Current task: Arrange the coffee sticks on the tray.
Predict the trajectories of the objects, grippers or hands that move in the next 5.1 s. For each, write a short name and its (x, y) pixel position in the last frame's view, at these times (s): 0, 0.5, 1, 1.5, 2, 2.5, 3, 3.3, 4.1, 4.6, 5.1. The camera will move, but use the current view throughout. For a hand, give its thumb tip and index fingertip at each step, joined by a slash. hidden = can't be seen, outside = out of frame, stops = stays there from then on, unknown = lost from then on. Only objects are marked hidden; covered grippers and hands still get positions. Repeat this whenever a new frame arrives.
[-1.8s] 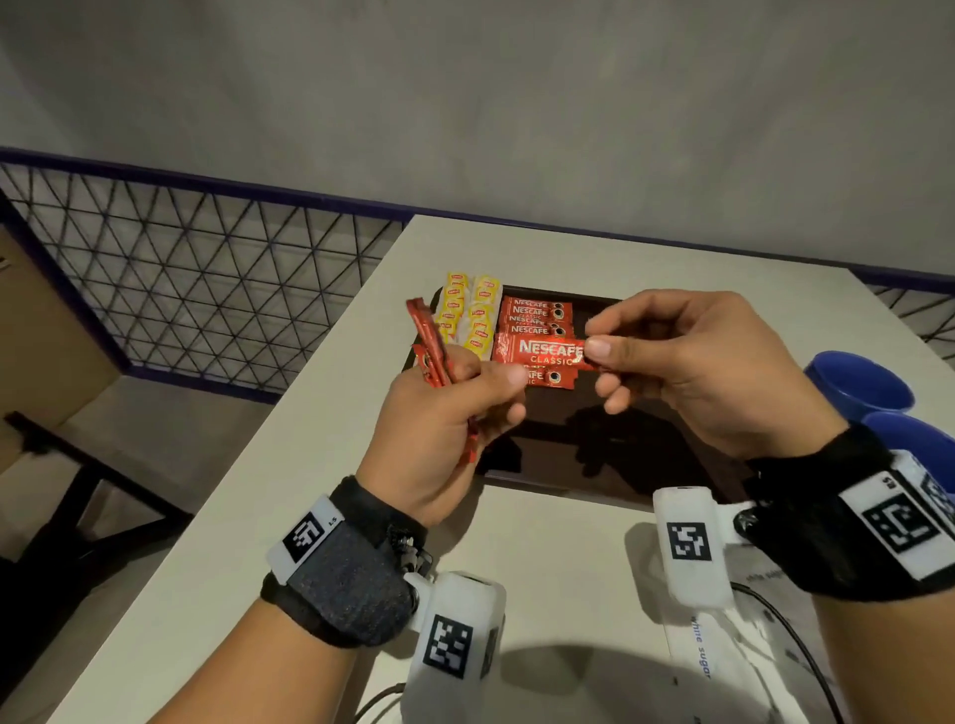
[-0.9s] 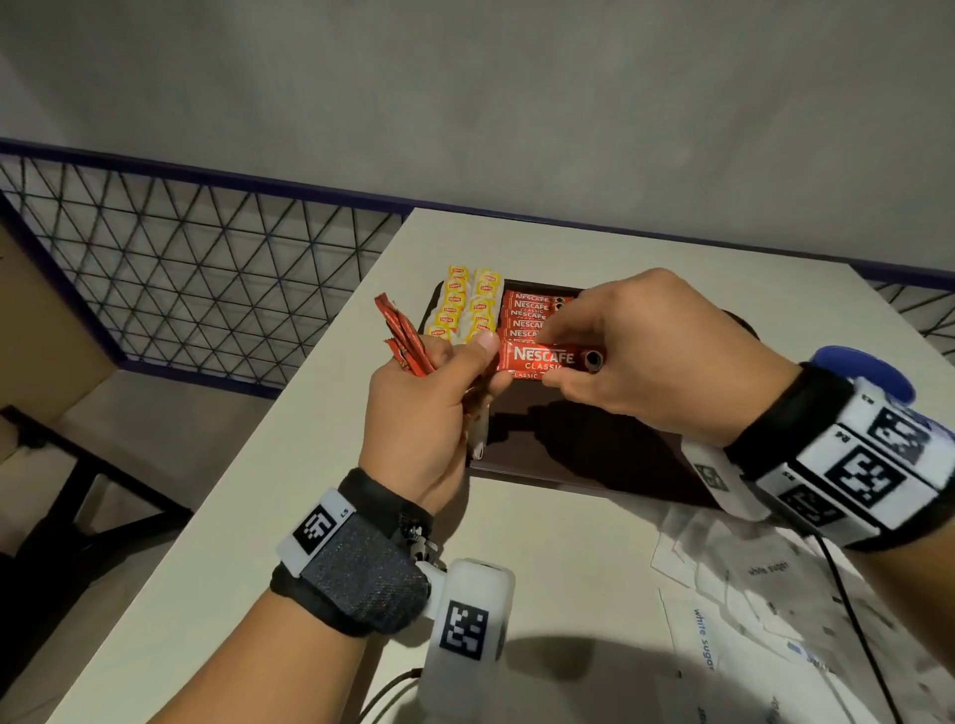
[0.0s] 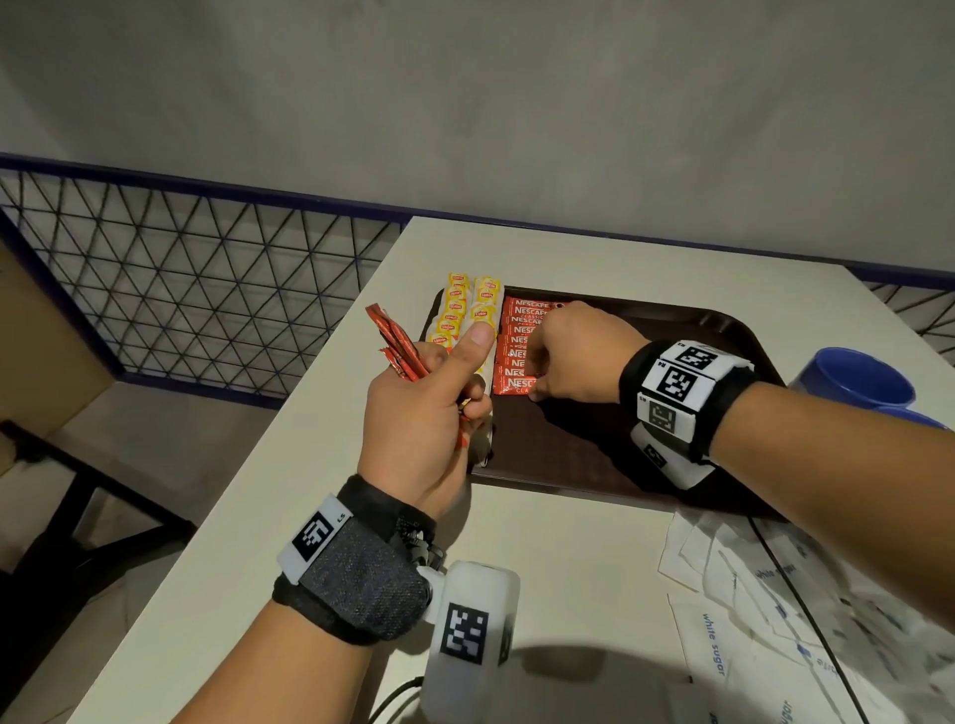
red Nescafe coffee stick: hidden hidden (534, 375) (553, 360) (571, 370) (553, 364) (548, 375) (534, 387) (525, 394) (540, 398) (540, 398)
bunch of red coffee sticks: (401, 346) (436, 380) (496, 369) (455, 353) (463, 347) (450, 350) (423, 343) (416, 341) (416, 340) (441, 378) (498, 381)
left hand: (479, 333)/(437, 379) (462, 352)/(454, 366) (557, 389)/(564, 387) (512, 365)/(519, 369) (520, 352)/(510, 378) (506, 352)/(503, 367) (469, 334)/(450, 368) (463, 331)/(449, 365) (467, 327)/(447, 366) (453, 361)/(450, 377) (547, 387)/(555, 368)
right hand: (526, 395)/(536, 371) (516, 373)/(537, 361) (536, 340)/(538, 336) (599, 378)/(600, 359) (597, 379)/(589, 344) (536, 373)/(528, 345) (546, 394)/(547, 371) (537, 399)/(543, 376) (530, 400)/(541, 374) (532, 363)/(542, 352) (606, 314)/(601, 300)

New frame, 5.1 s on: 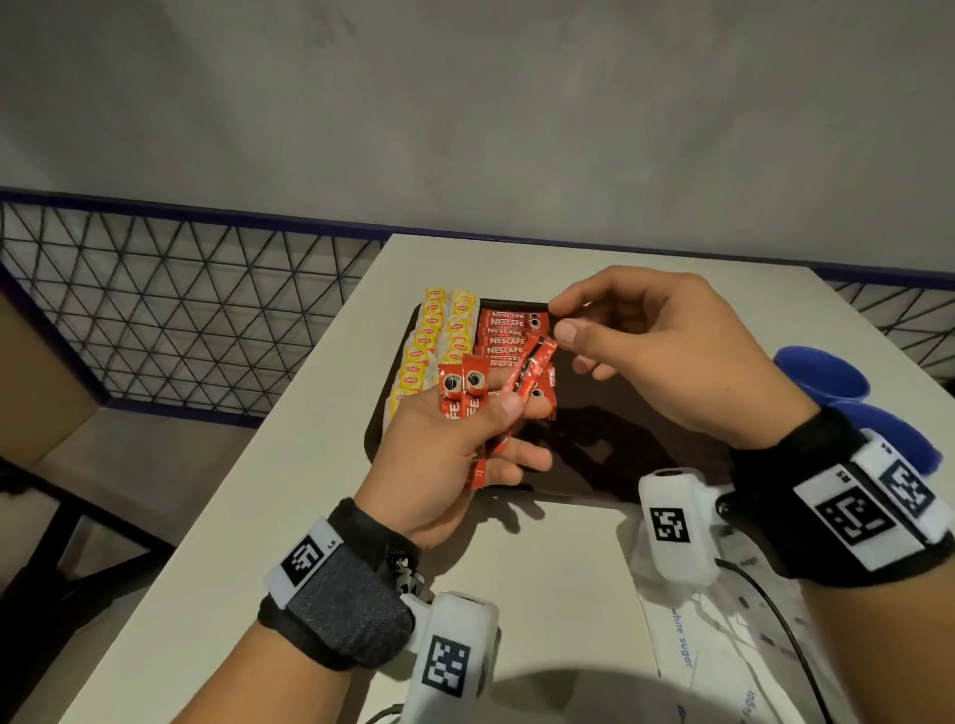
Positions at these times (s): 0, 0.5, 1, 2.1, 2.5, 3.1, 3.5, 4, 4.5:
red Nescafe coffee stick: (519, 388) (537, 375) (541, 375) (513, 415) (512, 420) (510, 428) (495, 427) (494, 429) (499, 419)
bunch of red coffee sticks: (464, 391) (443, 376) (423, 383) (385, 375) (386, 376) (410, 403) stops
left hand: (511, 395)/(519, 377) (496, 363)/(503, 369) (498, 384)/(469, 405) (431, 336)/(442, 378) (433, 333)/(444, 375) (423, 353)/(438, 365) stops
right hand: (561, 323)/(556, 310) (590, 362)/(583, 348) (601, 354)/(580, 357) (547, 412)/(548, 410) (543, 417)/(551, 413) (514, 433)/(514, 411) (496, 429)/(512, 416) (496, 428)/(514, 416) (507, 413)/(522, 407)

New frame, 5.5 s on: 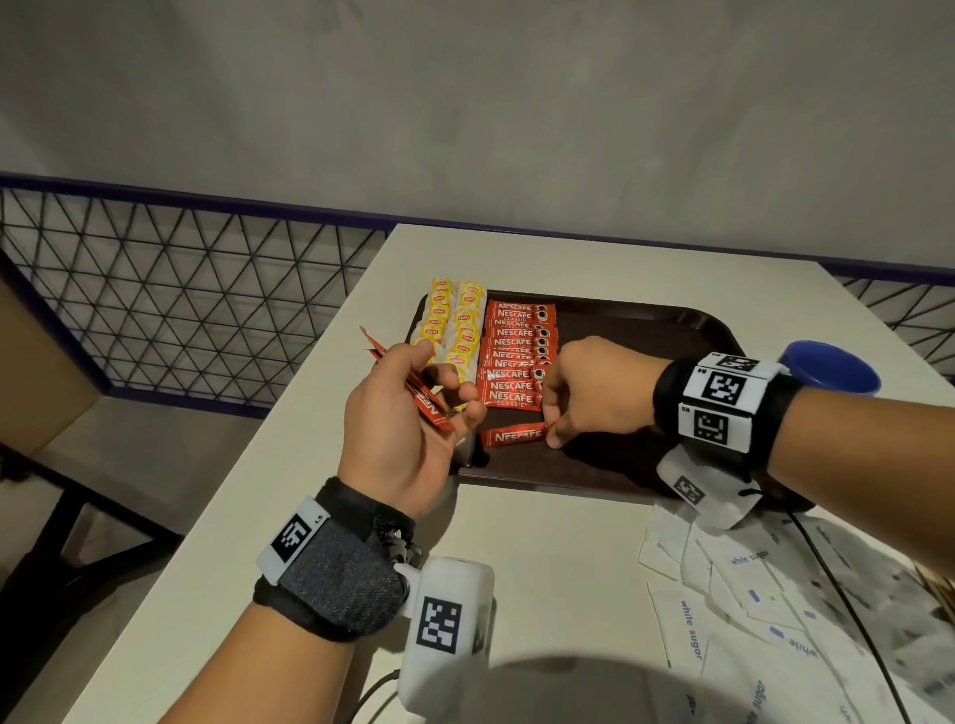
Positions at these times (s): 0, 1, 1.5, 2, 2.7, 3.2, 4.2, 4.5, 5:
red Nescafe coffee stick: (516, 434) (516, 408) (518, 418) (516, 430) (515, 413) (514, 410) (525, 409) stops
red Nescafe coffee stick: hidden hidden hidden hidden hidden hidden (481, 398) (532, 423) (545, 373)
bunch of red coffee sticks: (421, 396) (420, 394) (422, 396) (422, 395) (422, 394) (420, 392) (462, 413) (494, 402) (448, 370)
left hand: (430, 344)/(447, 358) (431, 343)/(446, 360) (432, 345)/(447, 362) (433, 345)/(448, 360) (432, 345)/(444, 363) (428, 344)/(443, 361) (488, 380)/(509, 368) (540, 400)/(558, 399) (504, 363)/(492, 383)
right hand: (544, 443)/(552, 426) (540, 409)/(551, 397) (547, 408)/(559, 397) (539, 425)/(544, 418) (524, 423)/(538, 404) (519, 423)/(530, 396) (506, 325)/(517, 329) (541, 353)/(538, 355) (585, 367)/(576, 353)

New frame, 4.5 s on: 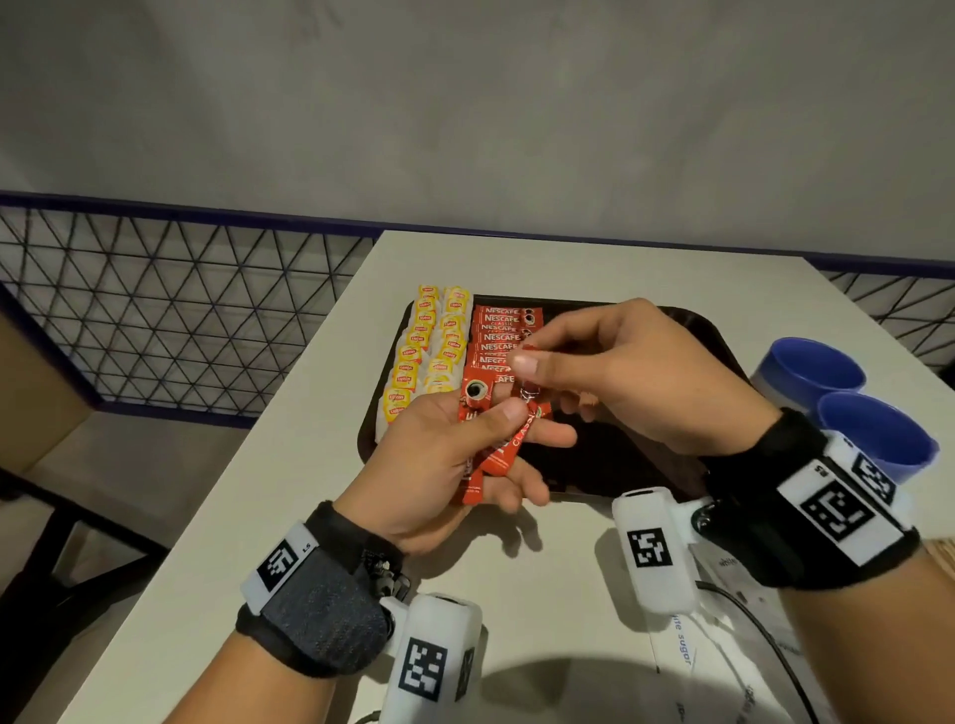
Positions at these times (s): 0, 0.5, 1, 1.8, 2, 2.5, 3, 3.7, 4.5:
red Nescafe coffee stick: (513, 430) (526, 379) (574, 360) (522, 381) (525, 388) (522, 411) (511, 433) (513, 445) (511, 445)
bunch of red coffee sticks: (475, 411) (430, 378) (465, 353) (527, 365) (531, 373) (513, 400) (499, 426) (501, 435) (494, 435)
left hand: (520, 407)/(539, 405) (484, 371)/(473, 390) (442, 362)/(437, 344) (485, 385)/(482, 359) (486, 390)/(480, 361) (453, 365)/(439, 335) (426, 355)/(407, 337) (428, 356)/(410, 340) (431, 360)/(413, 342)
right hand: (519, 360)/(518, 361) (565, 372)/(556, 357) (613, 342)/(607, 334) (565, 365)/(565, 326) (566, 380)/(562, 343) (559, 402)/(556, 384) (539, 428)/(540, 409) (544, 439)/(559, 421) (547, 411)/(552, 403)

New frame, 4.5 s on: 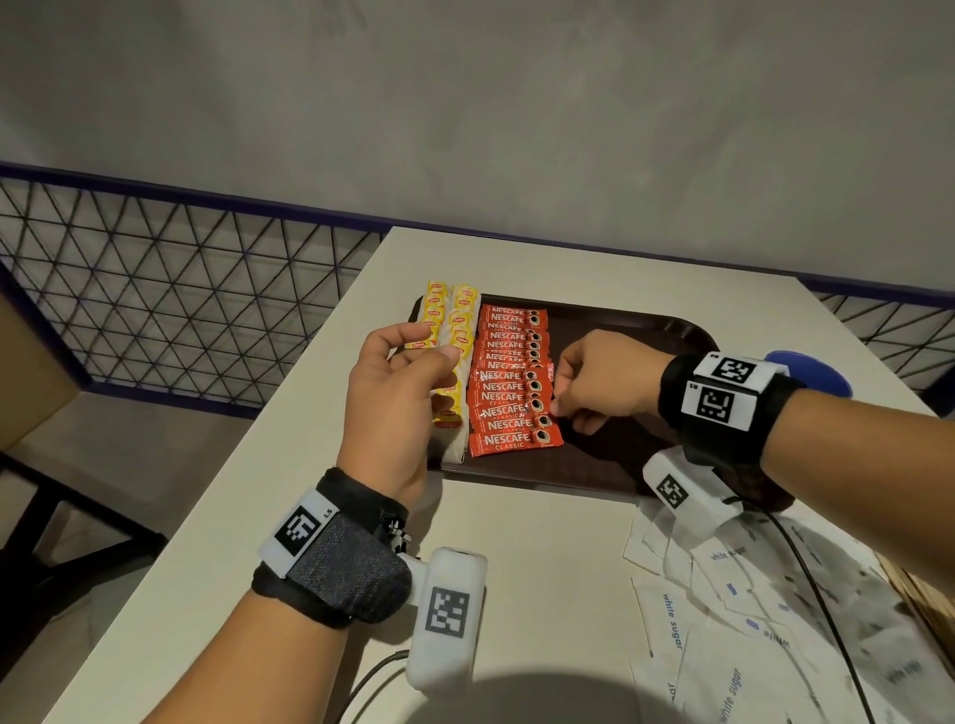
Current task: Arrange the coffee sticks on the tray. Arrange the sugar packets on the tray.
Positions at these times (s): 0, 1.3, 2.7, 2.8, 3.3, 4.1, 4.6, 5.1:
left hand: (447, 351)/(431, 333) (449, 352)/(432, 333) (448, 353)/(432, 335) (448, 353)/(432, 335) (450, 353)/(433, 336) (453, 358)/(439, 340) (658, 454)/(645, 429) (754, 591)/(781, 578)
right hand: (551, 408)/(557, 400) (497, 463)/(500, 424) (563, 383)/(550, 379) (558, 387)/(550, 383) (572, 366)/(561, 366) (583, 345)/(572, 345) (881, 598)/(878, 604) (880, 645)/(806, 585)

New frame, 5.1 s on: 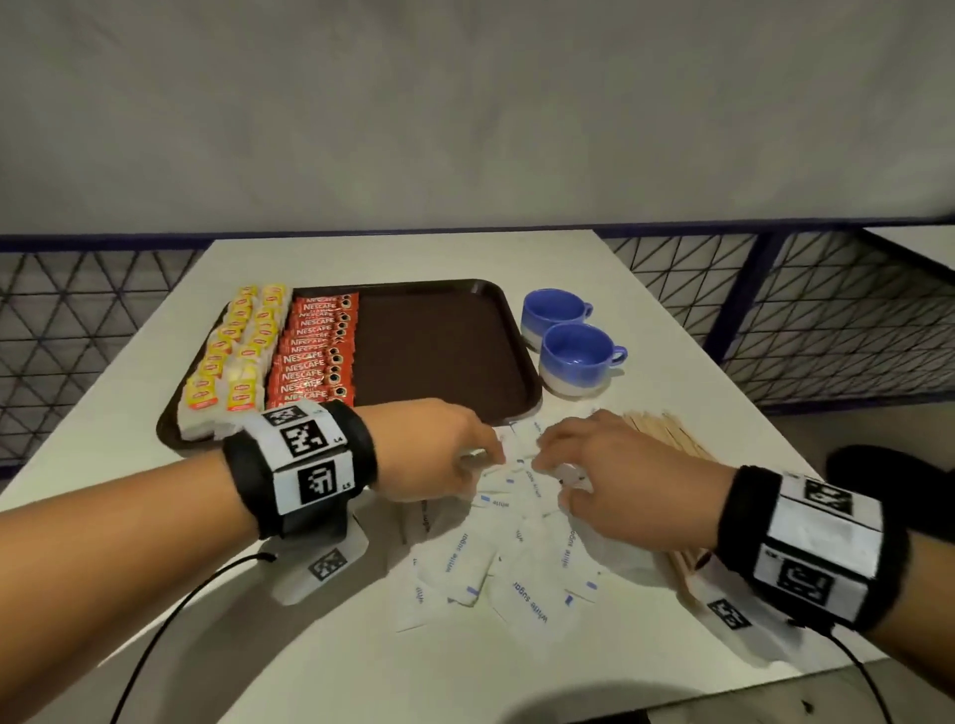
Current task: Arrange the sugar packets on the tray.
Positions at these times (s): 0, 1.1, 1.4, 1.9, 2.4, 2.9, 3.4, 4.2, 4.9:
bunch of white sugar packets: (485, 485) (483, 491) (466, 496) (437, 454) (450, 516) (447, 473) (381, 439) (438, 498) (375, 442)
bunch of white sugar packets: (530, 445) (529, 448) (530, 434) (547, 451) (546, 444) (542, 461) (551, 448) (533, 479) (536, 450)
left hand: (472, 474)/(504, 461) (493, 474)/(500, 462) (472, 493)/(473, 480) (450, 451)/(467, 415) (460, 503)/(455, 491) (454, 471)/(453, 455) (375, 420)/(392, 418) (435, 478)/(424, 486) (373, 436)/(397, 406)
right hand: (557, 486)/(522, 461) (534, 464)/(520, 424) (531, 447)/(528, 431) (566, 472)/(526, 429) (554, 456)/(539, 423) (552, 471)/(508, 436) (547, 467)/(532, 430) (532, 497)/(514, 458) (533, 450)/(520, 435)

